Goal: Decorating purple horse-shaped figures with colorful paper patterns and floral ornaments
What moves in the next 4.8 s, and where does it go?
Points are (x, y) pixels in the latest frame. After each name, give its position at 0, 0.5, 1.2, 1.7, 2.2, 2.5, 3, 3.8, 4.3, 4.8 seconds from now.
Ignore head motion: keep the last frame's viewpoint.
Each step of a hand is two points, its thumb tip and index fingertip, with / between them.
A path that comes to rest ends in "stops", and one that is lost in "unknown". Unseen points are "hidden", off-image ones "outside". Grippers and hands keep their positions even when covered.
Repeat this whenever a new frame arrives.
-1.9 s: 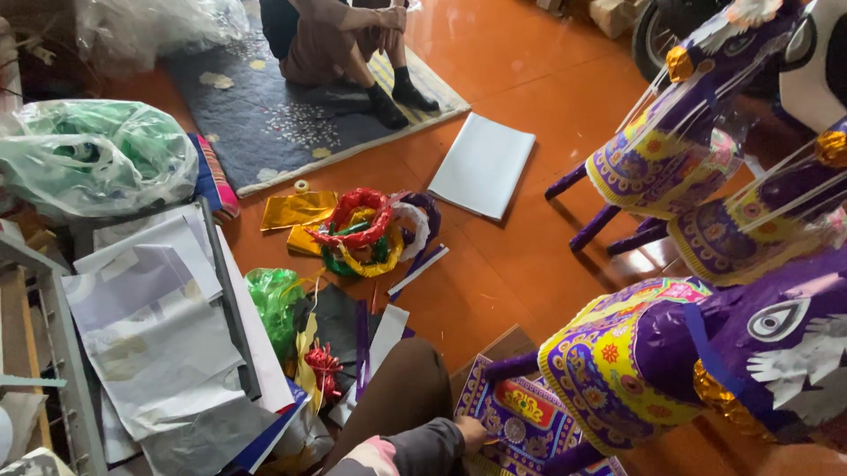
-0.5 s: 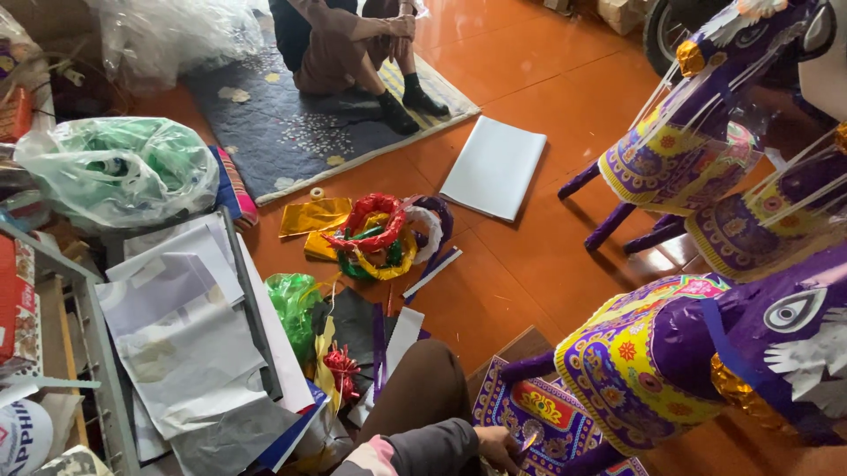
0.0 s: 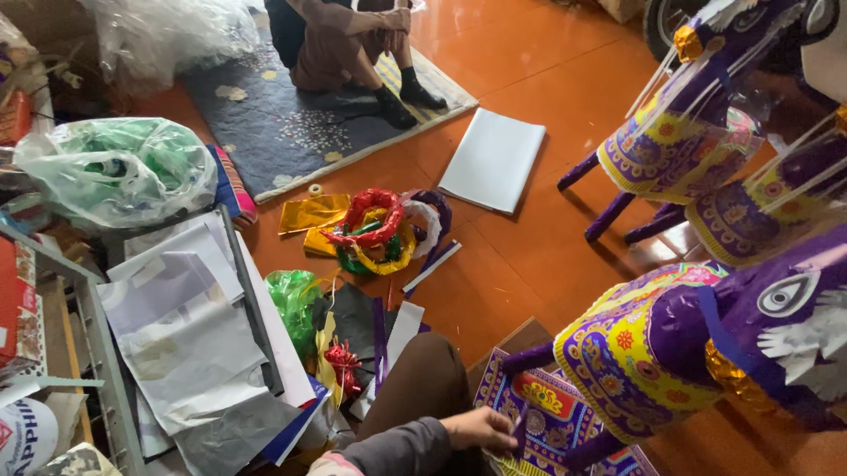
pointed purple paper ear: (520, 426) (513, 350) (512, 336) (512, 332) (508, 334) (503, 328) (511, 346) (534, 378) (547, 381) (550, 383)
pointed purple paper ear: (523, 428) (516, 354) (517, 341) (516, 338) (511, 340) (506, 332) (514, 348) (539, 384) (552, 391) (555, 391)
thin dark glue stick: hidden (557, 437) (548, 392) (544, 389) (546, 394) (541, 393) (542, 412) outside outside outside
left hand: (518, 443)/(517, 444) (512, 365)/(515, 367) (512, 351)/(518, 357) (508, 344)/(512, 352) (500, 343)/(505, 352) (501, 345)/(498, 356) (503, 356)/(504, 366) (531, 398)/(531, 404) (537, 400)/(533, 410) (546, 405)/(543, 414)

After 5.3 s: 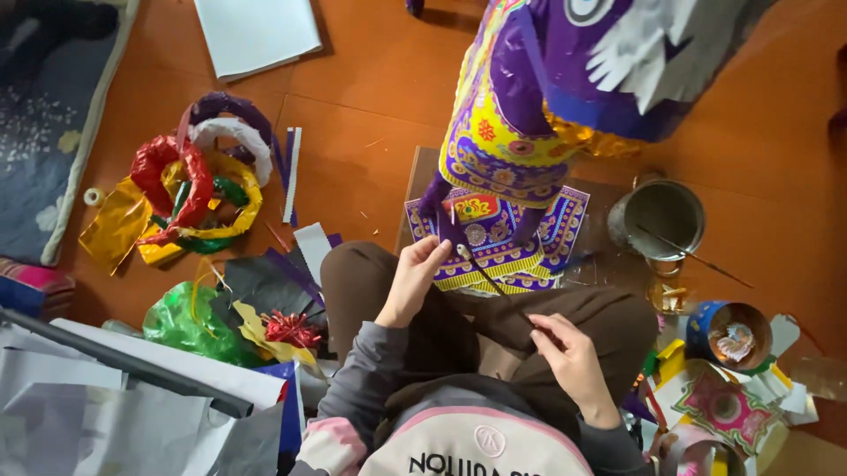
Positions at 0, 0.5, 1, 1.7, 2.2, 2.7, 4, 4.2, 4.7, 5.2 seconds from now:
pointed purple paper ear: (446, 227) (436, 225) (442, 224) (471, 239) (496, 244) outside outside outside stops
pointed purple paper ear: (454, 229) (444, 229) (445, 229) (470, 239) (518, 238) outside outside outside outside outside
thin dark glue stick: (494, 283) (496, 275) (504, 274) (603, 258) (665, 248) stops
left hand: (449, 244)/(454, 254) (434, 238)/(436, 253) (435, 240)/(441, 250) (476, 272)/(469, 270) (488, 274)/(499, 254) outside outside outside outside outside
right hand: (536, 333)/(528, 319) (541, 313)/(536, 296) (537, 315)/(527, 303) (623, 252)/(619, 238) (510, 268)/(505, 258) outside outside outside outside outside

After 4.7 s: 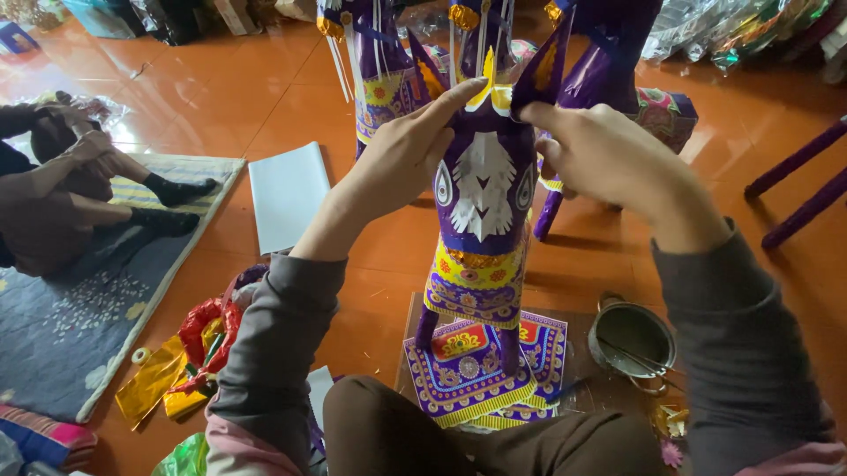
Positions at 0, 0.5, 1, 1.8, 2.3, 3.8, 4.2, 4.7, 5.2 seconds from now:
pointed purple paper ear: (540, 73) (539, 83) (539, 87) (543, 76) (550, 75) (518, 100) stops
left hand: (448, 134)/(477, 80) (447, 142)/(477, 86) (465, 141)/(477, 77) (457, 110)/(466, 62) (519, 110)/(550, 22) (408, 201)/(430, 174) (396, 320)/(403, 320) (420, 364)/(425, 361) (423, 345)/(414, 326)
right hand: (551, 144)/(521, 113) (531, 148)/(525, 119) (528, 144)/(528, 137) (544, 146)/(525, 114) (536, 151)/(521, 133) (532, 224)/(519, 197) (516, 375)/(517, 357) (517, 375)/(511, 367) (508, 366)/(522, 340)

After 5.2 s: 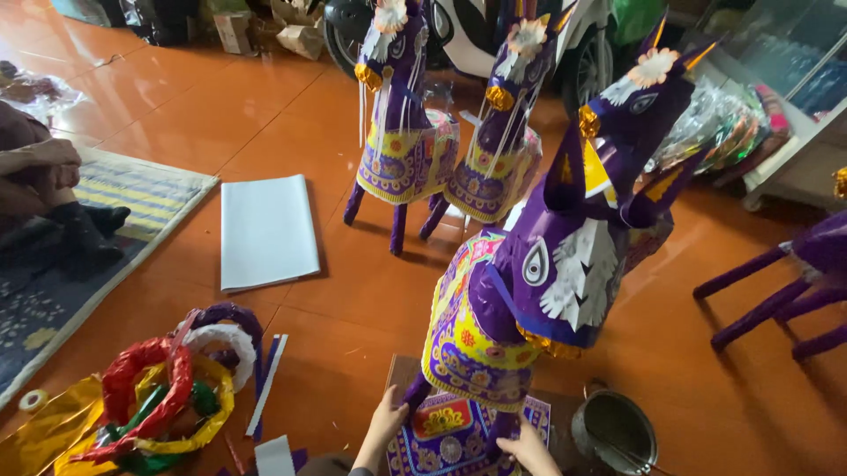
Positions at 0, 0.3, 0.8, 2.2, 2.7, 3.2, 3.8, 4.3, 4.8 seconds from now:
left hand: (408, 406)/(397, 383) (410, 411)/(403, 394) (423, 456)/(420, 446) outside outside outside outside outside outside
right hand: (496, 437)/(509, 409) (522, 465)/(521, 443) outside outside unknown

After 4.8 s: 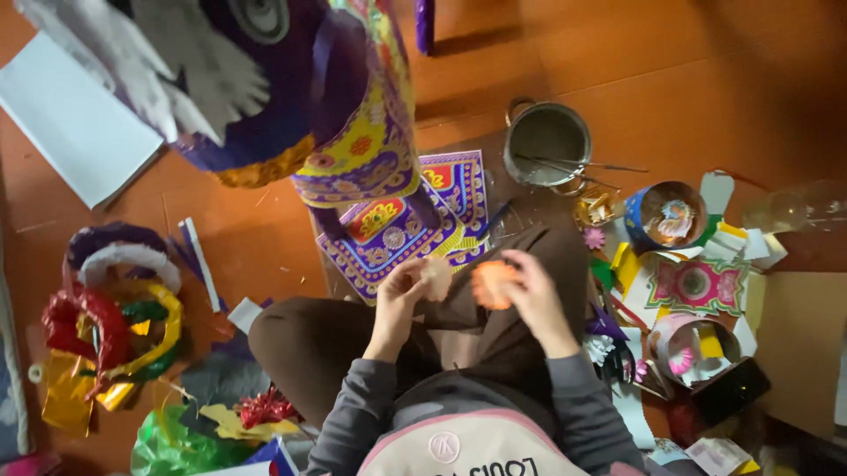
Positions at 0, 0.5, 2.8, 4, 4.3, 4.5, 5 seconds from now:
thin dark glue stick: (545, 165) (545, 165) hidden (417, 281) (419, 278) (466, 241) (566, 162)
pale peach paper flower: (435, 278) (415, 287) (343, 263) (372, 255) (380, 256) (374, 275) (347, 303)
stack of orange paper flowers: (494, 284) (598, 299) stops
left hand: (430, 279)/(423, 261) (411, 288)/(411, 290) (327, 269)/(335, 253) (349, 264)/(353, 243) (357, 264)/(363, 244) (351, 277)/(361, 255) (326, 306)/(340, 286)
right hand: (507, 286)/(508, 250) (592, 236)/(596, 224) unknown

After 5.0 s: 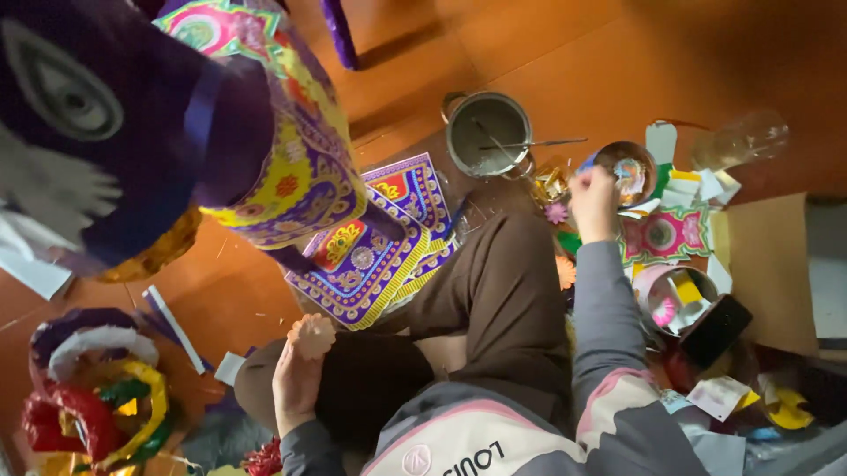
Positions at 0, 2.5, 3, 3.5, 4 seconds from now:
pale peach paper flower: (314, 336) (312, 320) (300, 325) (266, 327) (291, 313)
small pink paper flower: (557, 213) (403, 273) (369, 281) (340, 326) (296, 331)
left hand: (292, 344)/(304, 320) (324, 335)/(309, 291) (332, 337)/(287, 301) (265, 350)/(265, 307) (271, 331)/(278, 301)
right hand: (575, 179)/(576, 183) (387, 283)/(392, 264) (367, 299)/(358, 276) (342, 329)/(336, 322) (295, 325)/(293, 323)

